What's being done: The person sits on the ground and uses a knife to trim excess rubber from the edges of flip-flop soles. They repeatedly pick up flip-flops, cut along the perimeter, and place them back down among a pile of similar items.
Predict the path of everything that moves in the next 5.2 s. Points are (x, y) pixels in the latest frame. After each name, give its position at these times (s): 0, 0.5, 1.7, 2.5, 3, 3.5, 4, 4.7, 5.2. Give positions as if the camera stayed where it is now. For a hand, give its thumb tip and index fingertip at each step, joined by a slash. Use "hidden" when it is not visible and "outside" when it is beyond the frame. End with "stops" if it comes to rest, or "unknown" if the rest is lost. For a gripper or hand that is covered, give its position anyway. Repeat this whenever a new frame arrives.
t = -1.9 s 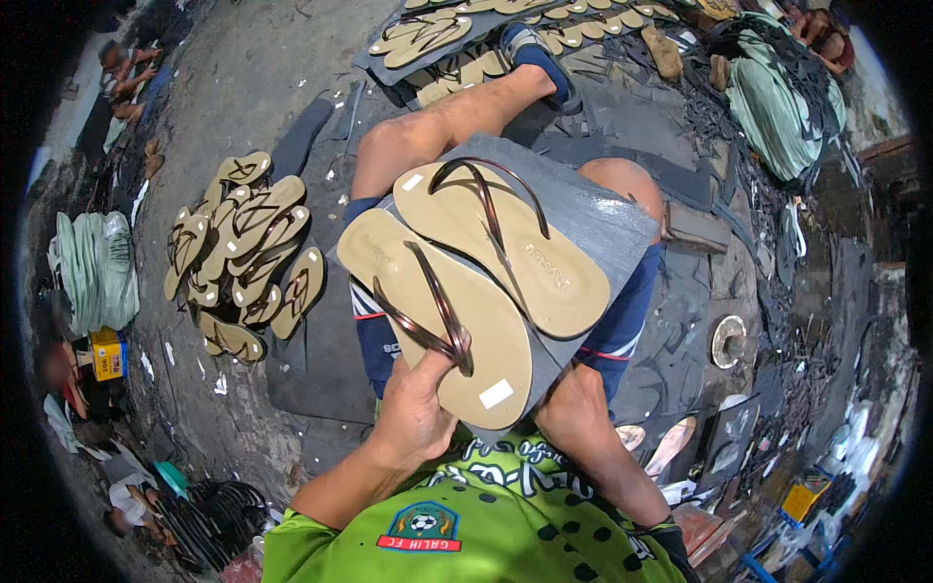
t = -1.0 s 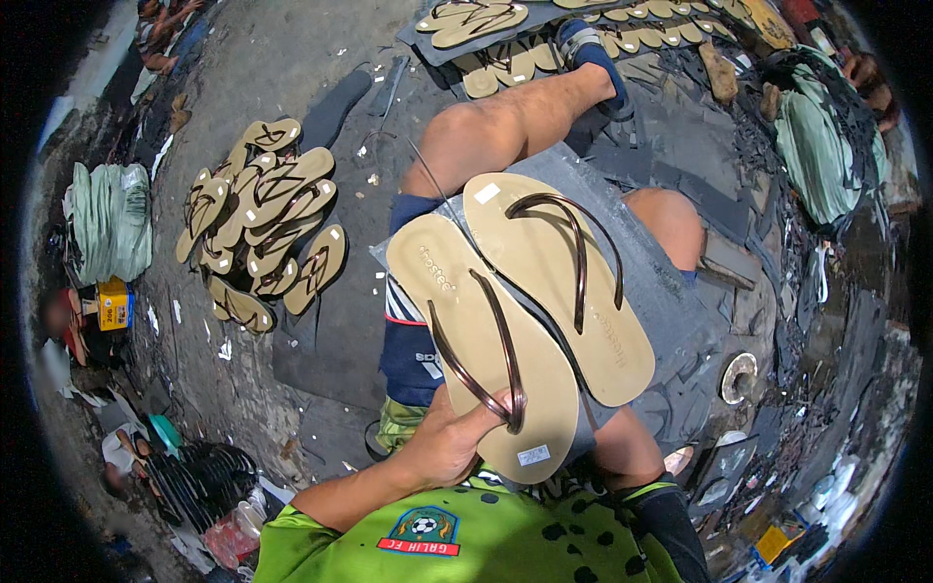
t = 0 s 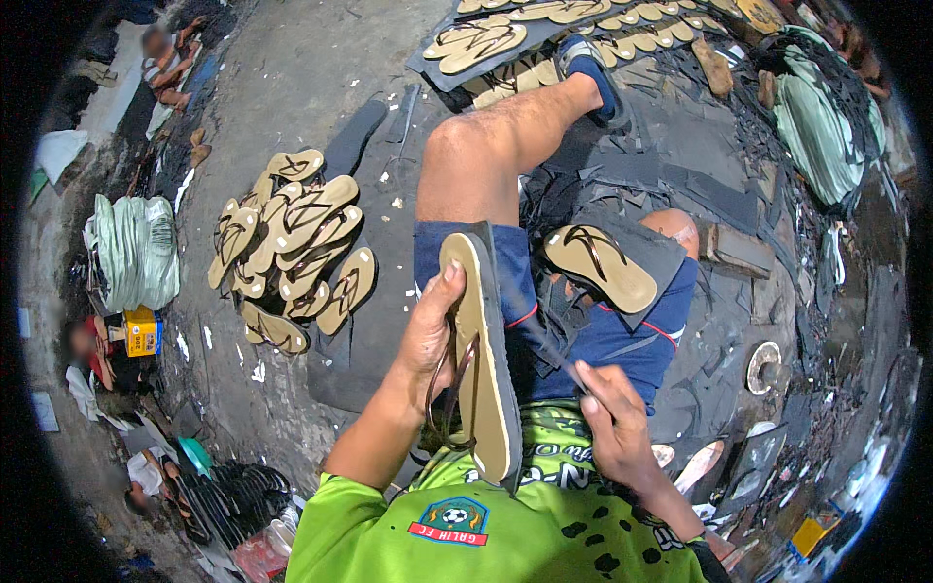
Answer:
long curved knife: (547, 350) (527, 282) (549, 191) (627, 313) (577, 315) (535, 343) (535, 301) (613, 174) (541, 321)
tan flip-flop with brown straps: (478, 357) (495, 342) (516, 293) (548, 221) (516, 254) (507, 266) (515, 275) (527, 296) (488, 349)
left hand: (444, 256)/(481, 269) (482, 263)/(514, 272) (498, 224)/(522, 263) (569, 235)/(588, 235) (542, 322)/(557, 313) (507, 336)/(531, 330) (530, 350)/(553, 349) (544, 416)/(533, 357) (460, 248)/(489, 245)
right hand: (582, 406)/(579, 364) (577, 327)/(572, 281) (619, 237)/(568, 181) (634, 346)/(656, 313) (620, 374)/(617, 332) (598, 398)/(584, 355) (581, 344)/(577, 315) (576, 260)/(574, 245) (578, 376)/(579, 331)

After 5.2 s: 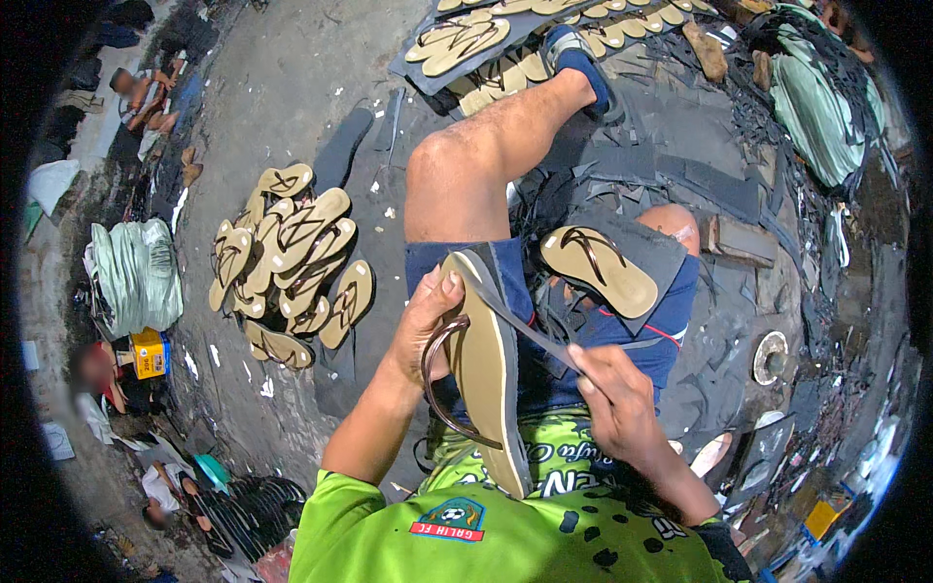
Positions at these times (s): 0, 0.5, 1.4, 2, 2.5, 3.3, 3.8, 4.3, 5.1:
long curved knife: (535, 337) (536, 288) (620, 178) (581, 323) (582, 306) (522, 249) (496, 295) (600, 297) (767, 299)
tan flip-flop with brown straps: (481, 372) (503, 376) (522, 356) (454, 219) (468, 254) (496, 308) (476, 310) (369, 309) (284, 238)
tan flip-flop with brown straps: (599, 270) (599, 270) (599, 270) (599, 270) (599, 270) (599, 270) (599, 270) (576, 256) (503, 225)
left hand: (445, 272)/(476, 264) (481, 275)/(505, 268) (496, 254)/(500, 232) (471, 215)/(504, 204) (484, 274)/(511, 252) (547, 392)/(543, 343) (504, 401)/(524, 367) (354, 380)/(415, 352) (539, 253)/(531, 232)
right hand: (575, 389)/(574, 347) (591, 336)/(581, 294) (637, 217)/(613, 198) (609, 370)/(618, 340) (608, 359)/(616, 309) (587, 322)/(573, 260) (583, 360)/(553, 296) (603, 207)/(593, 173) (667, 326)/(674, 284)

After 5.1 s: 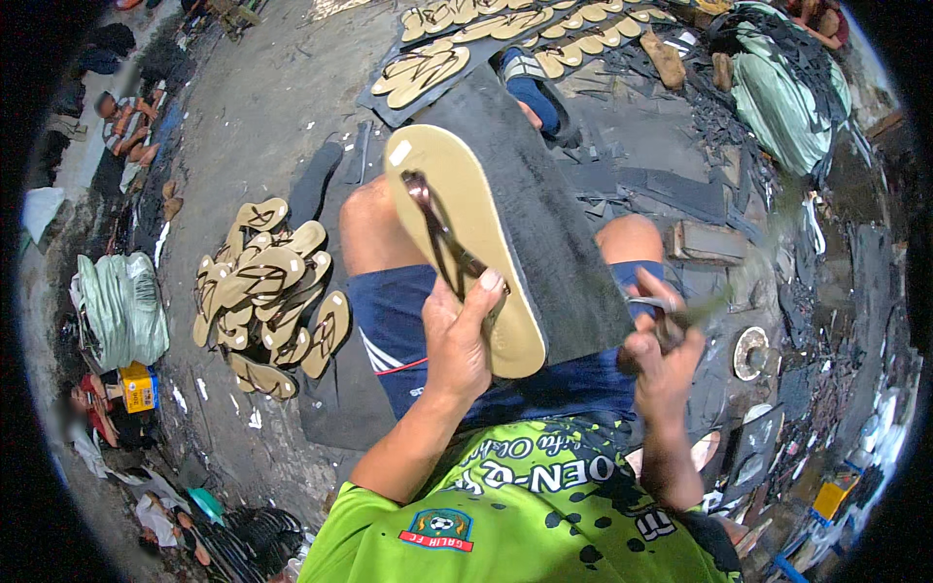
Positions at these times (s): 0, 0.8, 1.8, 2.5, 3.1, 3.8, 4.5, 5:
long curved knife: (722, 294) (552, 365) hidden (468, 290) (502, 340) (454, 282) (607, 260) (544, 345)
tan flip-flop with brown straps: (464, 251) (441, 274) (467, 328) (442, 373) (471, 383) (493, 392) (335, 202) (440, 272)
large dark gray rubber offcut: (536, 211) (499, 221) (571, 249) (603, 162) stops
left hand: (490, 274)/(484, 256) (429, 265)/(456, 247) (483, 363)/(482, 345) (379, 293)/(411, 289) (423, 296)/(446, 293) (470, 308)/(484, 303) (329, 281)/(340, 255) (445, 296)/(461, 280)
right hand: (620, 332)/(626, 292) (585, 403)/(588, 370) (509, 199)/(509, 190) (487, 376)/(488, 329) (551, 379)/(541, 335) (556, 325)/(504, 279) (610, 298)/(597, 260) (576, 387)/(580, 353)

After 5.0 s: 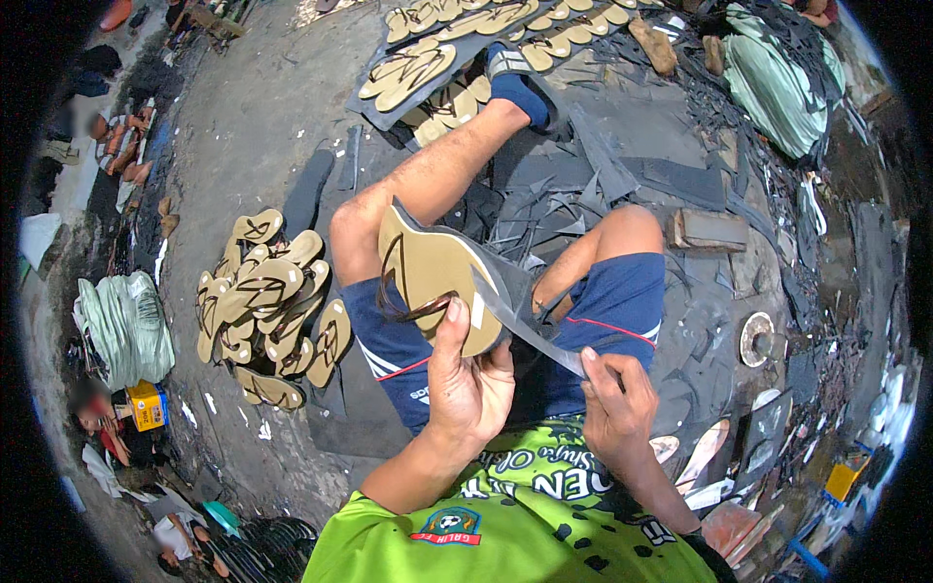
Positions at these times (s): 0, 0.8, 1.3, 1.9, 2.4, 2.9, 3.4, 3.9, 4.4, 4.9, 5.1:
long curved knife: (547, 347) (493, 348) (464, 280) (505, 187) (476, 287) (497, 323) (448, 288) (438, 293) (606, 204) (530, 337) (532, 326)
tan flip-flop with brown straps: (437, 277) (449, 325) (458, 321) (476, 333) (436, 380) (446, 375) (432, 333) (453, 344) (400, 255) (417, 280) (431, 293)
left hand: (442, 304)/(458, 287) (467, 400)/(488, 368) (476, 410)/(499, 374) (513, 450)/(511, 397) (407, 307)/(429, 305) (435, 309)/(465, 311) (455, 310)/(481, 308) (489, 330)/(509, 316) (353, 261)/(370, 240) (410, 285)/(436, 266) (431, 294)/(457, 279)
right hand: (581, 388)/(583, 354) (555, 392)/(532, 353) (506, 326)/(486, 276) (478, 269)/(481, 272) (499, 350)/(496, 309) (544, 350)/(533, 312) (542, 319)/(498, 274) (524, 287)/(507, 289) (605, 218)/(582, 198) (569, 377)/(569, 344) (569, 369)/(568, 330)

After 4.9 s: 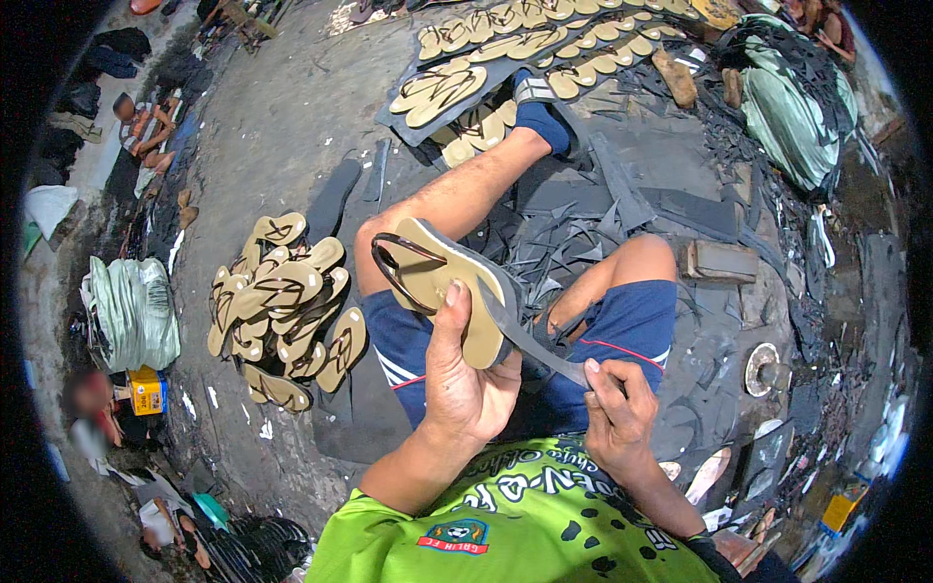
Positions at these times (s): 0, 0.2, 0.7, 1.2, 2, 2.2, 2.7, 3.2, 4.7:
long curved knife: (547, 354) (550, 344) (506, 362) (662, 259) (685, 243) (707, 160) (625, 128) (643, 256) (453, 306)
tan flip-flop with brown straps: (449, 291) (460, 304) (460, 334) (223, 294) hidden hidden hidden hidden hidden
long gray rubber sheet with tan flip-flops: (507, 48) (507, 48) (507, 48) (507, 48) (556, 19) (647, 0) (603, 144) (607, 260) (531, 250)
tan flip-flop with brown straps: (427, 87) (427, 87) (427, 87) (427, 87) (475, 12) (468, 50) (446, 217) (385, 345) (365, 360)
tan flip-flop with brown straps: (446, 96) (446, 96) (446, 96) (446, 96) (500, 24) (498, 68) (487, 244) (413, 369) (403, 395)
left hand: (440, 296)/(466, 280) (460, 306)/(484, 294) (492, 384)/(502, 355) (260, 299)/(293, 284) (456, 32)/(456, 44) outside/(561, 7) (461, 361)/(471, 354) (292, 415)/(299, 379) (468, 385)/(463, 380)
right hand: (581, 395)/(584, 362) (582, 386)/(585, 348) (562, 407)/(548, 364) (660, 293)/(645, 284) (663, 254)/(656, 262) (690, 161)/(673, 170) (599, 137)/(593, 151) (608, 267)/(608, 271) (495, 368)/(486, 342)

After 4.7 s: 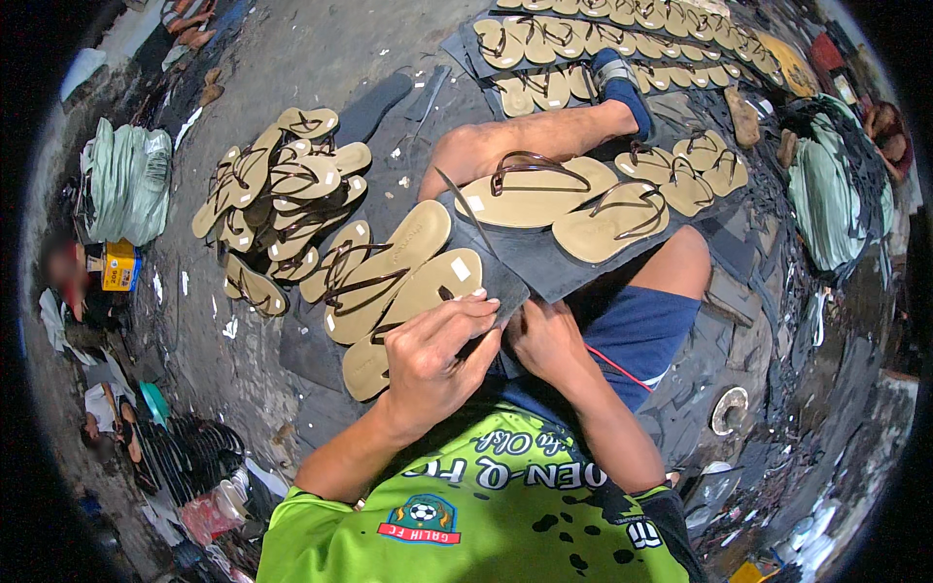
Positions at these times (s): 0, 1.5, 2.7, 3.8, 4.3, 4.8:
long curved knife: (484, 243) (628, 55) hidden (437, 185) (669, 342) (704, 226)
long gray rubber sheet with tan flip-flops: (598, 211) (681, 191) stops
tan flip-flop with brown straps: (386, 270) (490, 274) (487, 302) (484, 325) (477, 273) (530, 218)
tan flip-flop with brown straps: (413, 321) (574, 276) (565, 244) (554, 268) (570, 252) (570, 252)
left hand: (490, 327)/(489, 320) (465, 313)/(488, 298) (506, 307)/(518, 290) (517, 351)/(522, 342) (460, 264)/(498, 252) (540, 235)/(555, 187)
right hand: (507, 320)/(506, 291) (605, 123)/(598, 112) (552, 385)/(560, 344) (518, 314)/(520, 267) (574, 352)/(603, 287) (630, 258)/(635, 242)

